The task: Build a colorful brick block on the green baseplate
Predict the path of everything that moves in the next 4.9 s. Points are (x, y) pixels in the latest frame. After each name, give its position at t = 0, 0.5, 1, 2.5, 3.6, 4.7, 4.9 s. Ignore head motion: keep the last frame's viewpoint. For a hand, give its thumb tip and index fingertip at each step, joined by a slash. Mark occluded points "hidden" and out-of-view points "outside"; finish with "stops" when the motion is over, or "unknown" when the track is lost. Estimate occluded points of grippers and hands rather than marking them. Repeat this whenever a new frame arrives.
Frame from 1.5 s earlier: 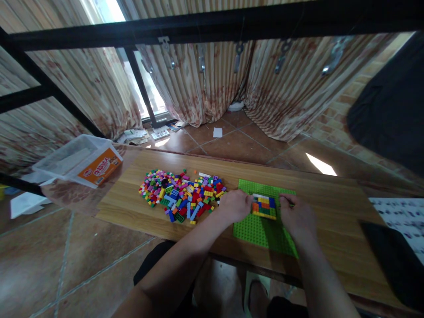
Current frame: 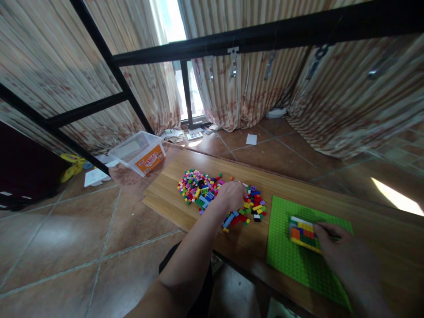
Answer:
left hand: (239, 200)/(246, 198) (257, 192)/(261, 194) (289, 221)/(288, 221) (292, 226)/(290, 225) (291, 222)/(289, 220) (281, 196)/(285, 201) (269, 184)/(272, 187)
right hand: (315, 225)/(316, 229) (316, 225)/(314, 226) (316, 225)/(314, 225) (317, 225)/(313, 224) (308, 221)/(312, 222) (318, 220)/(323, 204) (276, 224)/(290, 206)

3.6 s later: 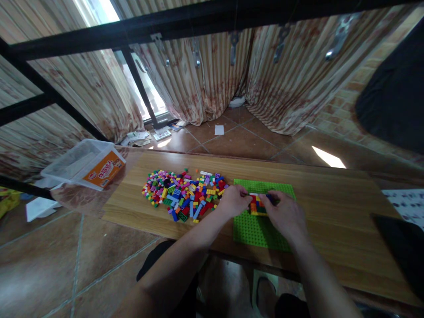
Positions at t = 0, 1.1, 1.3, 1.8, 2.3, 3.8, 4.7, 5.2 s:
long yellow brick: hidden hidden hidden hidden hidden (266, 188) (256, 195) (278, 186)
left hand: (250, 199)/(249, 198) (238, 179)/(241, 182) (225, 171)/(228, 173) (201, 162)/(201, 164) (171, 153)/(173, 157) (228, 181)/(232, 185) (250, 191)/(252, 198) (246, 190)/(251, 197)
right hand: (262, 194)/(267, 194) (265, 191)/(269, 177) (238, 204)/(248, 185) (236, 206)/(251, 187) (226, 201)/(224, 191) (269, 191)/(265, 187) (261, 196)/(253, 193) (279, 189)/(278, 185)

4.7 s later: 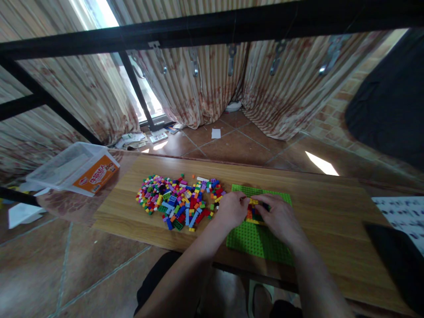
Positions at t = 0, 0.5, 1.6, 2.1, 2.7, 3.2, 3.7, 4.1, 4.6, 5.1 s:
long yellow brick: (252, 202) (274, 194) (263, 207) (247, 207) (213, 212) stops
long blue brick: hidden hidden hidden hidden hidden hidden hidden (230, 195) (256, 201) (252, 202)
left hand: (247, 199)/(249, 205) (243, 198)/(247, 204) (241, 202)/(243, 200) (226, 191)/(231, 193) (204, 179)/(209, 177) (212, 189)/(219, 183) (208, 188)/(213, 185) (232, 195)/(235, 191) (254, 195)/(252, 186) (245, 196)/(249, 201)
right hand: (257, 204)/(249, 200) (275, 197)/(274, 193) (268, 211)/(264, 206) (248, 210)/(245, 206) (214, 212)/(214, 215) (215, 217)/(213, 222) (237, 206)/(235, 209) (243, 204)/(240, 195) (258, 204)/(253, 200) (255, 203)/(252, 201)

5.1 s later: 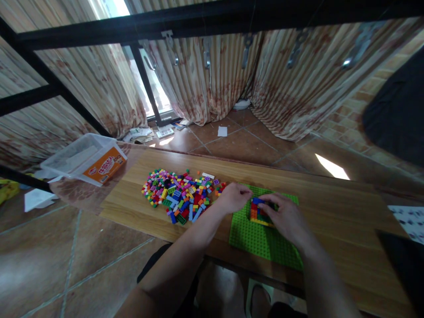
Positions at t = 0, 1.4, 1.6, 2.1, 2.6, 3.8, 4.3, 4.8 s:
left hand: (251, 194)/(254, 200) (254, 198)/(255, 202) (249, 193)/(251, 203) (199, 166)/(202, 171) (189, 173)/(193, 169) (180, 183)/(186, 178) (171, 179)/(175, 174) (162, 202)/(171, 192)
right hand: (260, 203)/(257, 201) (273, 196)/(267, 194) (274, 196)/(267, 195) (258, 204)/(254, 202) (258, 205)/(255, 202) stops

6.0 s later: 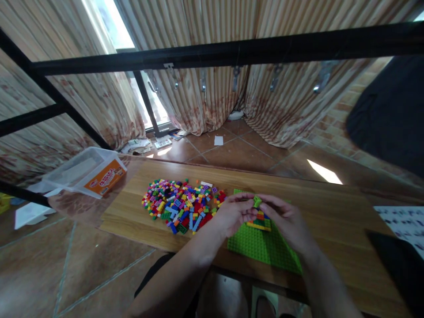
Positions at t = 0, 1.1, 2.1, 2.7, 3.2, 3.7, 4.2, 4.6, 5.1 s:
small lime green brick: (257, 202) (263, 208) (265, 209) (265, 208) (265, 209) (263, 209) hidden hidden hidden
left hand: (260, 203)/(256, 199) (252, 205)/(258, 203) (255, 204)/(260, 208) stops
right hand: (260, 206)/(255, 198) (265, 210)/(259, 206) (268, 211)/(263, 207) (267, 211)/(262, 208) (264, 212)/(260, 208) (291, 193)/(287, 191) (236, 203)/(232, 201) (229, 199)/(227, 197) (236, 194)/(236, 194)

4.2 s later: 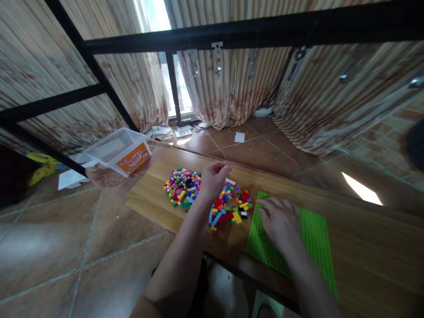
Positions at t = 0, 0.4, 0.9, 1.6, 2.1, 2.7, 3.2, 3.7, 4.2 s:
small purple brick: hidden hidden (265, 194) (296, 216) (307, 212) (291, 216) stops
left hand: (231, 166)/(232, 169) (232, 172)/(236, 173) (248, 182)/(251, 190) (304, 211)/(298, 217) (290, 207)/(293, 213) (275, 209)/(278, 206) (278, 214)/(281, 213) (277, 214)/(280, 214) (273, 212)/(277, 211)
right hand: (261, 206)/(256, 203) (252, 200)/(249, 198) (264, 196)/(263, 197) (297, 220)/(291, 208) (307, 216)/(301, 212) (292, 218)/(286, 215) (291, 219)/(284, 217) (288, 218)/(282, 216) (300, 222)/(294, 215)

